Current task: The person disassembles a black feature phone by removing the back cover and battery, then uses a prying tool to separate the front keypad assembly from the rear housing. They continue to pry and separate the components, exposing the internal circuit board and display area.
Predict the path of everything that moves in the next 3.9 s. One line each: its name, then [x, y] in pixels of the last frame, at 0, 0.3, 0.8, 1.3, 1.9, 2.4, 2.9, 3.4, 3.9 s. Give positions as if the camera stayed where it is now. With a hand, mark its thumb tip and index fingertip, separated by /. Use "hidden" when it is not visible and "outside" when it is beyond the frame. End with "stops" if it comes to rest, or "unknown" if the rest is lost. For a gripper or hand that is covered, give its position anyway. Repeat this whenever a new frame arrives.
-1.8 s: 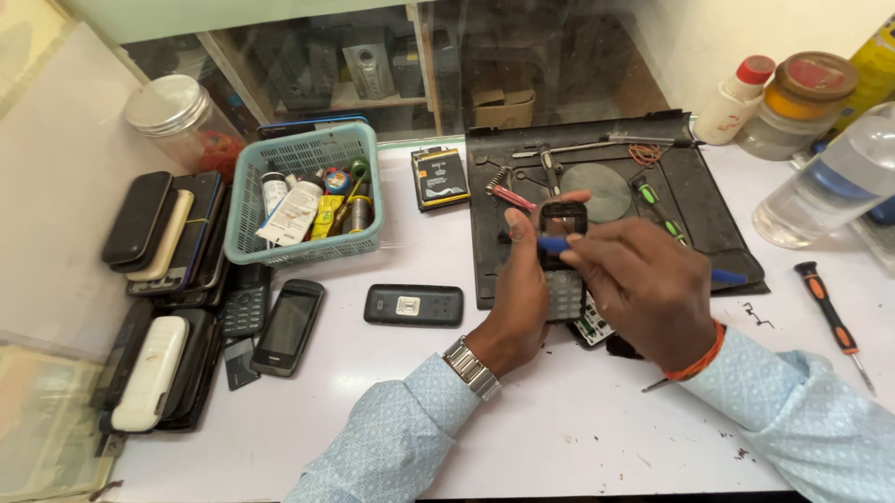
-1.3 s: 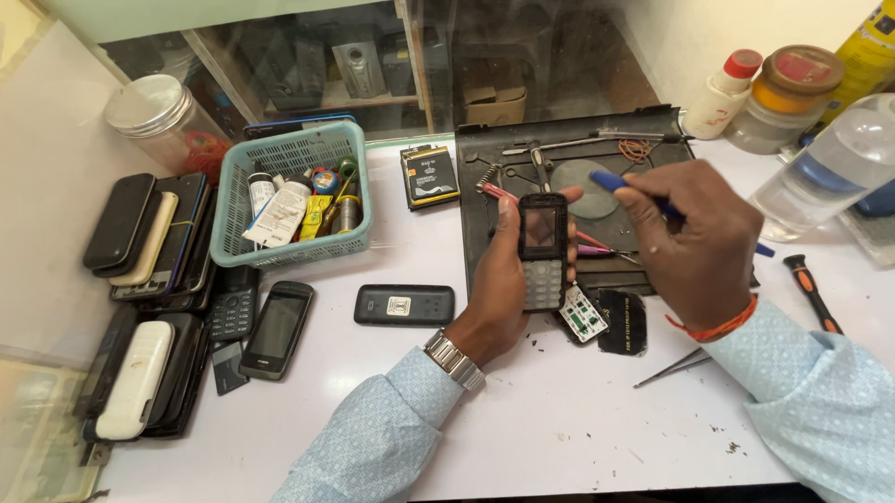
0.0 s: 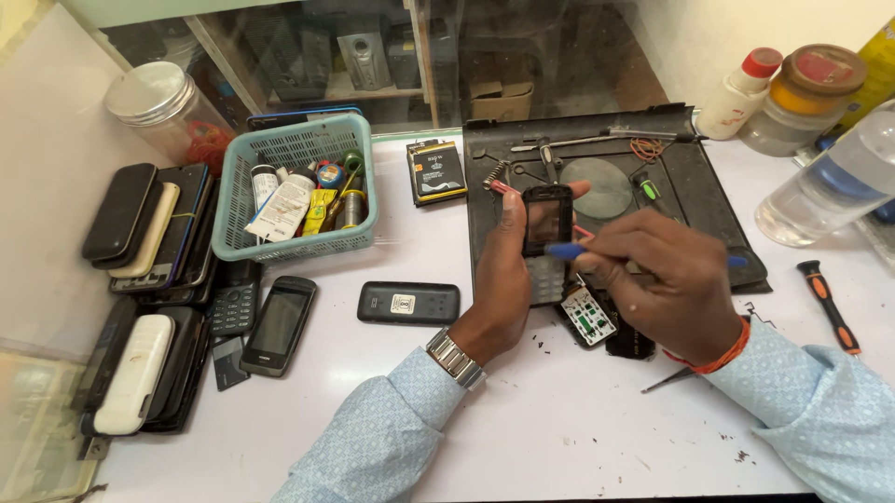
blue toothbrush: [643, 257] [657, 254] [652, 261] [629, 263] [655, 256] [623, 277] [614, 276] [628, 276] [631, 271]
left hand: [505, 193]/[582, 189] [505, 192]/[582, 187] [506, 191]/[583, 182] [514, 195]/[592, 187] [524, 200]/[598, 193] [513, 199]/[587, 189] [508, 197]/[583, 187] [510, 202]/[583, 193] [508, 207]/[584, 196]
right hand: [578, 260]/[590, 247] [586, 247]/[597, 238] [583, 254]/[600, 243] [573, 260]/[584, 245] [587, 253]/[601, 239] [562, 270]/[567, 257] [555, 268]/[565, 254] [565, 263]/[570, 252] [573, 258]/[582, 247]

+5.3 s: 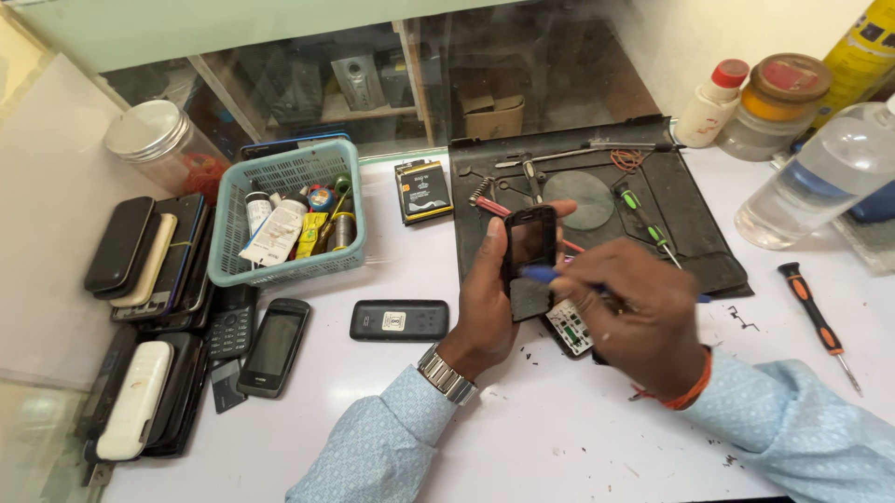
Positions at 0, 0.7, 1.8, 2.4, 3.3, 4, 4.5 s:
blue toothbrush: [613, 286] [676, 269] [643, 254] [624, 263] [618, 273] [617, 274] [596, 305]
left hand: [490, 218]/[565, 205] [508, 224]/[584, 237] [501, 214]/[568, 213] [499, 220]/[564, 210] [506, 229]/[576, 216] [506, 226]/[575, 216] [485, 208]/[567, 201]
right hand: [556, 283]/[565, 274] [620, 247]/[640, 240] [586, 236]/[598, 226] [575, 249]/[579, 238] [558, 259]/[569, 246] [562, 279]/[572, 261] [545, 338]/[549, 318]

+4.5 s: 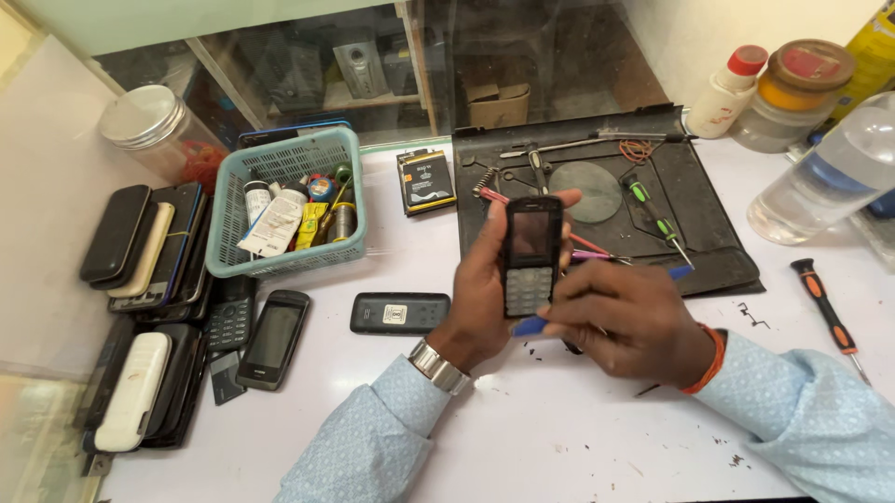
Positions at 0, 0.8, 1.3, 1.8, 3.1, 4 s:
black phone front housing with keypad: [531, 257] [518, 248] [559, 261] [548, 267] [513, 250] [525, 258]
blue toothbrush: [601, 299] [649, 276] [646, 250] [641, 255] [627, 218] [599, 278]
left hand: [489, 199]/[573, 192] [515, 194]/[527, 199] [525, 211]/[559, 203] [519, 214]/[556, 205] [469, 186]/[550, 179] [476, 198]/[556, 202]
right hand: [548, 332]/[553, 312] [592, 266]/[608, 249] [593, 235]/[605, 219] [587, 240]/[597, 228] [600, 211]/[599, 188] [566, 263]/[561, 240]

